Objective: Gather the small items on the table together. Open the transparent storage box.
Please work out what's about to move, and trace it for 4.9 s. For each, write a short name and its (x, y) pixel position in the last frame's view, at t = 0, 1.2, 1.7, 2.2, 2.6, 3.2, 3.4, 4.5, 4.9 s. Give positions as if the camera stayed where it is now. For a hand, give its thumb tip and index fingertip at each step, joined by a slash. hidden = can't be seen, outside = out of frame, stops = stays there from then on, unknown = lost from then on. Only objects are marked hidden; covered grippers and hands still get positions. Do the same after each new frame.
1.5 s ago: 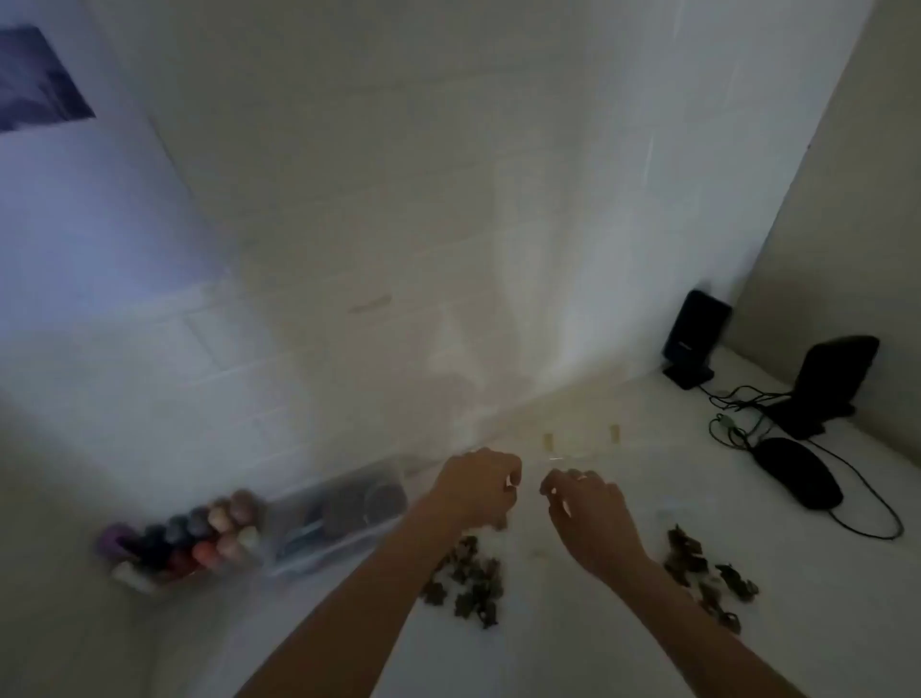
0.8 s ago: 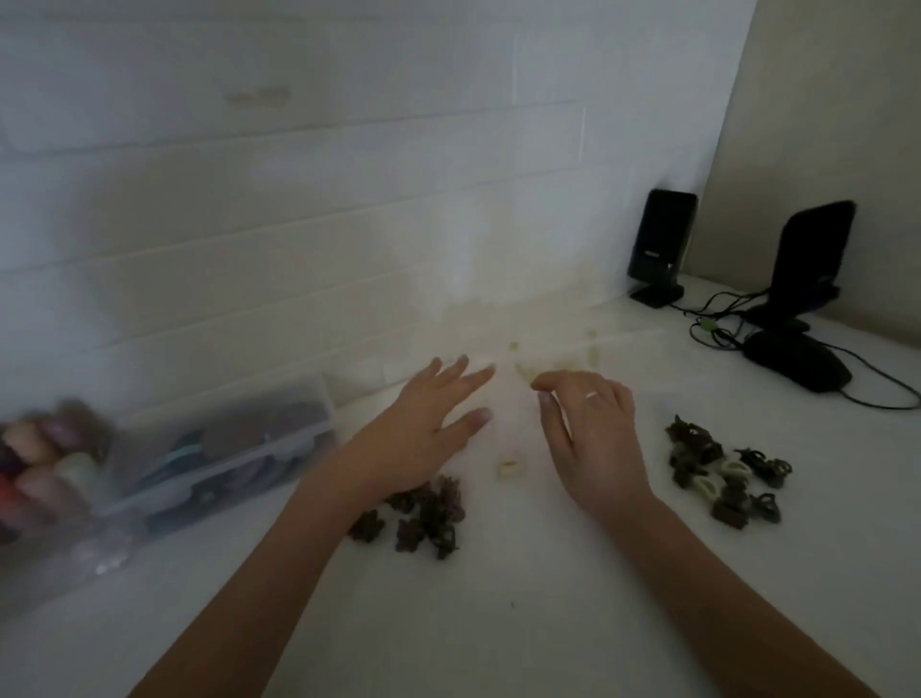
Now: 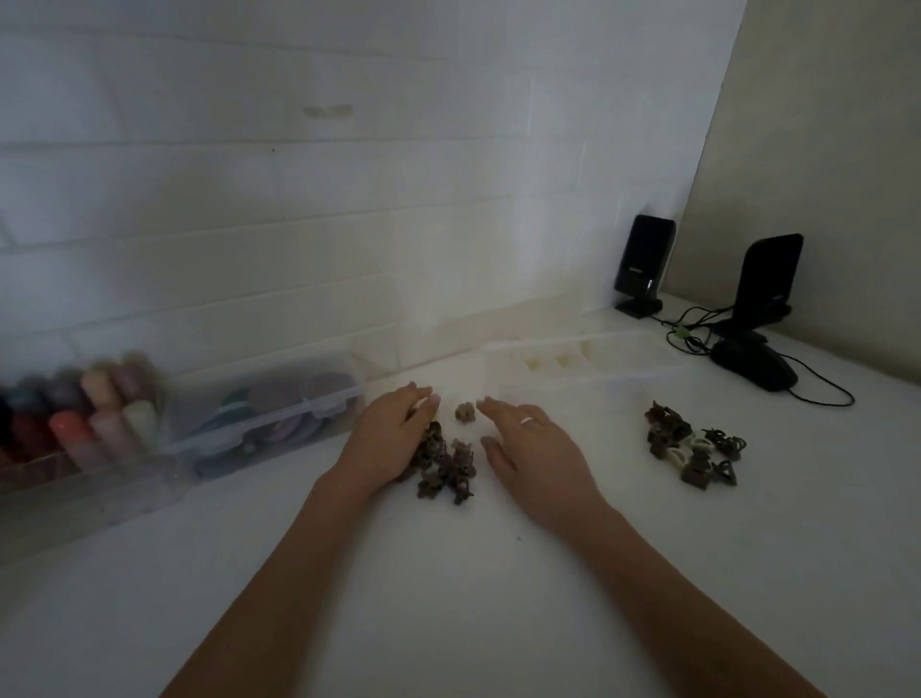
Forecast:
transparent storage box with yellow handle: (576, 360) (576, 360) (576, 360) (576, 360) (576, 360) (585, 362) (566, 372) (442, 412) (440, 406)
bunch of flower-shaped hair clips: (442, 466) (589, 536) (592, 530) (598, 606) (571, 556) (568, 564) (538, 520) (548, 534) (548, 534)
bunch of brown and cream claw clips: (691, 446) (691, 446) (616, 477) (580, 475) (575, 499) (602, 496) (595, 475) (547, 498) (547, 498)
left hand: (435, 396)/(434, 386) (554, 414)/(572, 464) (559, 437)/(580, 439) (565, 483)/(539, 450) (456, 430)/(456, 411) (519, 372)/(495, 372) (475, 376)/(481, 378) (336, 392)/(345, 396) (341, 401)/(356, 388)
right hand: (488, 434)/(478, 405) (740, 392)/(717, 383) (614, 429)/(597, 431) (587, 477)/(567, 471) (559, 426)/(543, 423) (521, 596)/(496, 502) (523, 531)/(502, 462) (598, 436)/(585, 420) (532, 429)/(524, 433)

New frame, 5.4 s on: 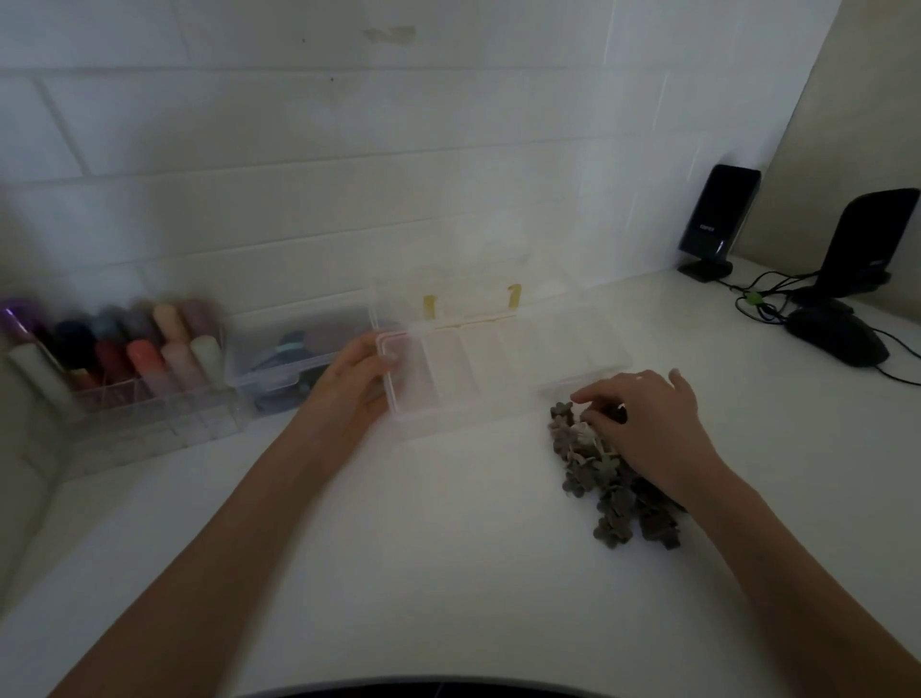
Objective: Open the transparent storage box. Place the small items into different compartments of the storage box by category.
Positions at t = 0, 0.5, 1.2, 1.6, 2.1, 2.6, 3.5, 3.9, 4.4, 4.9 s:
transparent storage box with yellow handle: (499, 357) (499, 355) (520, 357) (519, 358) (516, 354) (518, 354) (528, 356) stops
tan flower hair clip: (586, 392) (573, 383) (470, 373) (443, 416) stops
grey-brown flower hair clip: (561, 413) (561, 413) (561, 413) (561, 413) (561, 413) (574, 417) (441, 377) (444, 402) stops
left hand: (395, 357)/(408, 335) (401, 360)/(410, 337) (427, 364)/(429, 339) (426, 363)/(430, 341) (419, 360)/(428, 340) (425, 359)/(427, 340) (425, 365)/(434, 340) (425, 369)/(432, 340) stops
right hand: (583, 404)/(570, 394) (578, 380)/(574, 373) (470, 382)/(488, 373) (498, 366)/(486, 355) (580, 417)/(548, 398) (576, 436)/(547, 397) (443, 377)/(440, 364) (558, 420)/(555, 419) (560, 445)/(519, 410) (543, 447)/(554, 424)

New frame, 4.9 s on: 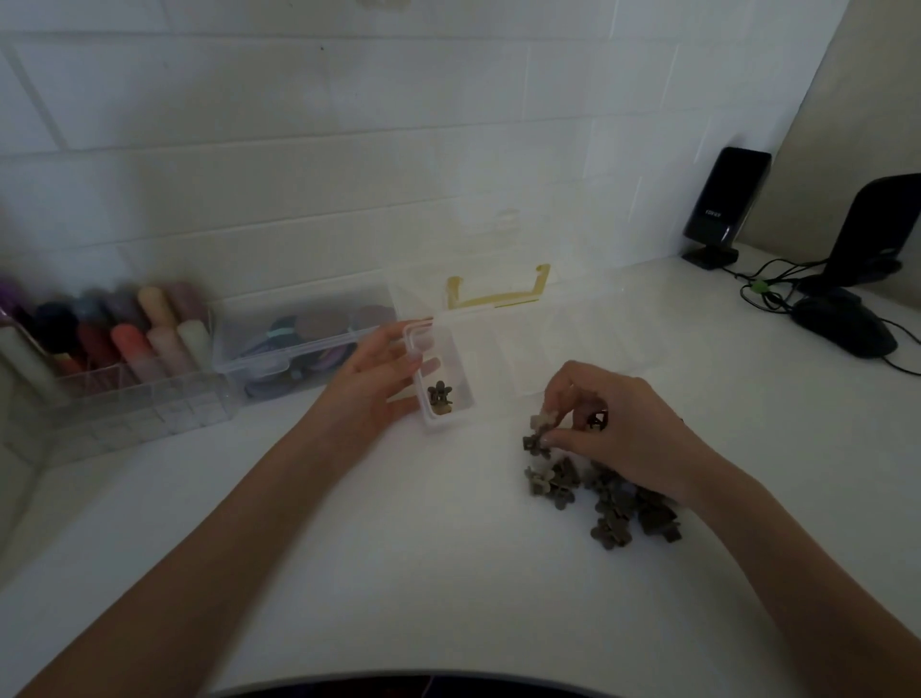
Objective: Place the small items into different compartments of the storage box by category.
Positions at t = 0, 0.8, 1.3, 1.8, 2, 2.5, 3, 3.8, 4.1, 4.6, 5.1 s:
beige flower hair clip: (543, 423) (505, 388) (426, 388) (426, 388) (426, 388) (426, 388) (426, 388) hidden hidden hidden hidden
dark brown flower hair clip: (535, 443) (535, 443) (535, 443) (535, 443) (538, 457) (520, 404) (489, 393) (446, 407) stops
taupe flower hair clip: hidden hidden (539, 481) (539, 481) (539, 481) (539, 481) (539, 481) (539, 481) (539, 470) (498, 408) (446, 378)
right hand: (539, 438)/(550, 415) (494, 401)/(525, 399) (520, 392)/(513, 388) (532, 432)/(520, 422) (518, 434)/(512, 429) (504, 418)/(498, 400) (484, 401)/(482, 390) (511, 479)/(507, 439) (513, 481)/(507, 458) (494, 428)/(485, 396) (452, 387)/(457, 375)

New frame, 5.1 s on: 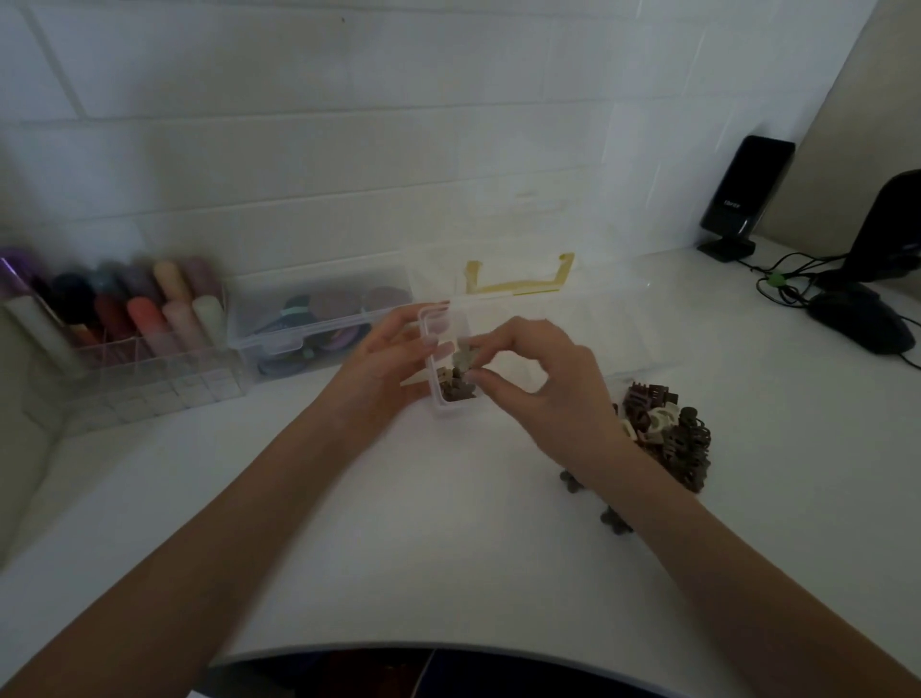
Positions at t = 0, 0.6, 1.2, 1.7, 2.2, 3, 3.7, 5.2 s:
grey flower hair clip: (571, 479) (571, 479) (565, 459) (481, 370) (453, 367) (447, 357) (447, 357) hidden
small brown round claw clip: hidden hidden hidden (572, 449) (572, 449) (572, 449) (566, 423) (491, 386)
right hand: (468, 369)/(473, 357) (587, 435)/(572, 415) (558, 464)/(564, 452) (485, 372)/(496, 368) (457, 371)/(463, 378) (547, 376)/(544, 371) (554, 431)/(537, 410) (573, 442)/(557, 414)

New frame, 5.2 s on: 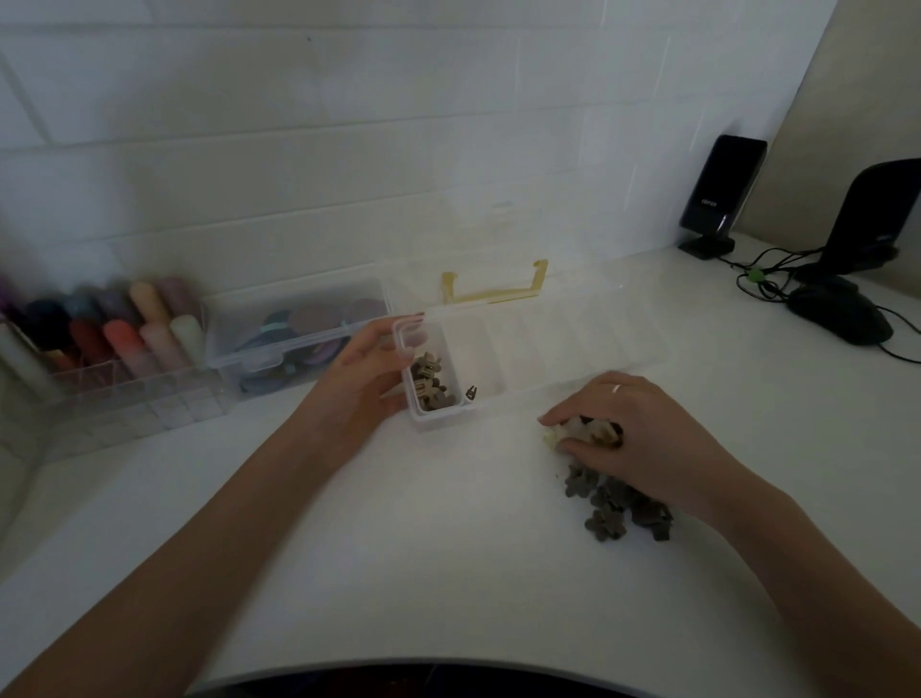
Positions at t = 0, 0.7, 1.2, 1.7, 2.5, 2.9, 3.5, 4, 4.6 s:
cream flower hair clip: (555, 435) (532, 397) (409, 346) stops
dark brown rectangular claw clip: hidden hidden hidden hidden (569, 407) (545, 385) (499, 389) stops
khaki flower hair clip: hidden hidden hidden hidden (596, 454) (596, 454) (596, 454) (597, 454) (546, 414)
right hand: (554, 447)/(538, 420) (531, 408)/(519, 379) (469, 359)/(441, 358) (551, 350)/(508, 347) (566, 409)/(553, 395) (545, 394)/(526, 381) (611, 381)/(574, 400) (592, 461)/(583, 429) (533, 433)/(525, 410)

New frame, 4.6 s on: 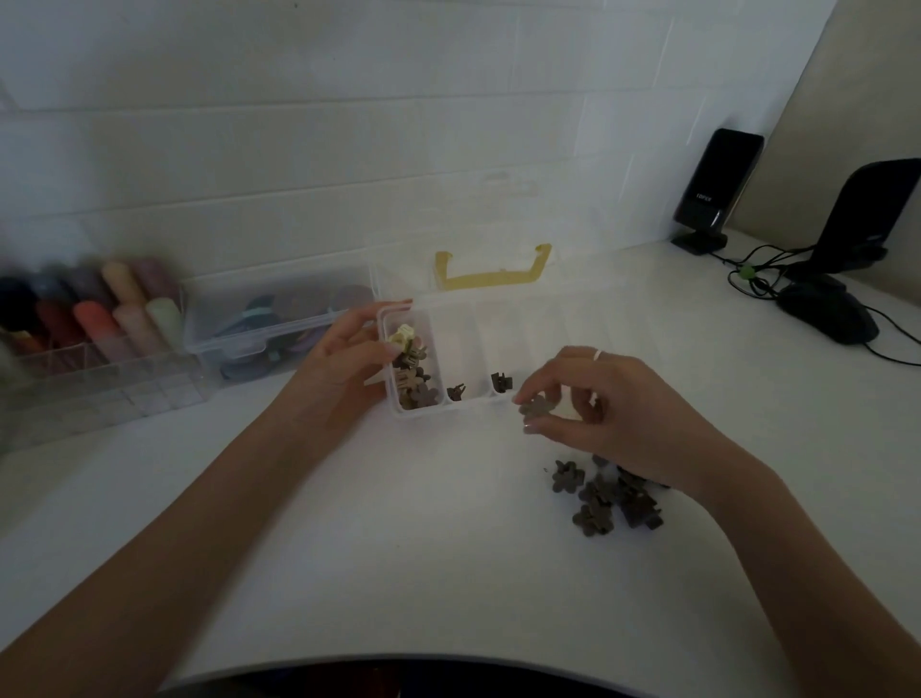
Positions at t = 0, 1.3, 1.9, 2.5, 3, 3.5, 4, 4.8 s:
bunch of flower-shaped hair clips: (591, 496) (591, 496) (557, 524) stops
bunch of brown and cream claw clips: (629, 423) (629, 423) (553, 452) (540, 458) stops
khaki flower hair clip: (537, 407) (411, 358) hidden hidden hidden hidden hidden hidden
brown square claw clip: hidden hidden (546, 415) (530, 410) (512, 350) (544, 340) (523, 369) hidden
left hand: (403, 359)/(410, 313) (400, 345)/(406, 309) (395, 341)/(401, 302) (398, 344)/(405, 306) (402, 356)/(408, 311) (387, 358)/(399, 308) stops
right hand: (523, 427)/(515, 403) (664, 340)/(646, 336) (572, 396)/(544, 385) (527, 419)/(536, 400) (512, 364)/(525, 358) (553, 347)/(553, 328) (525, 381)/(492, 385) (507, 380)/(465, 365)

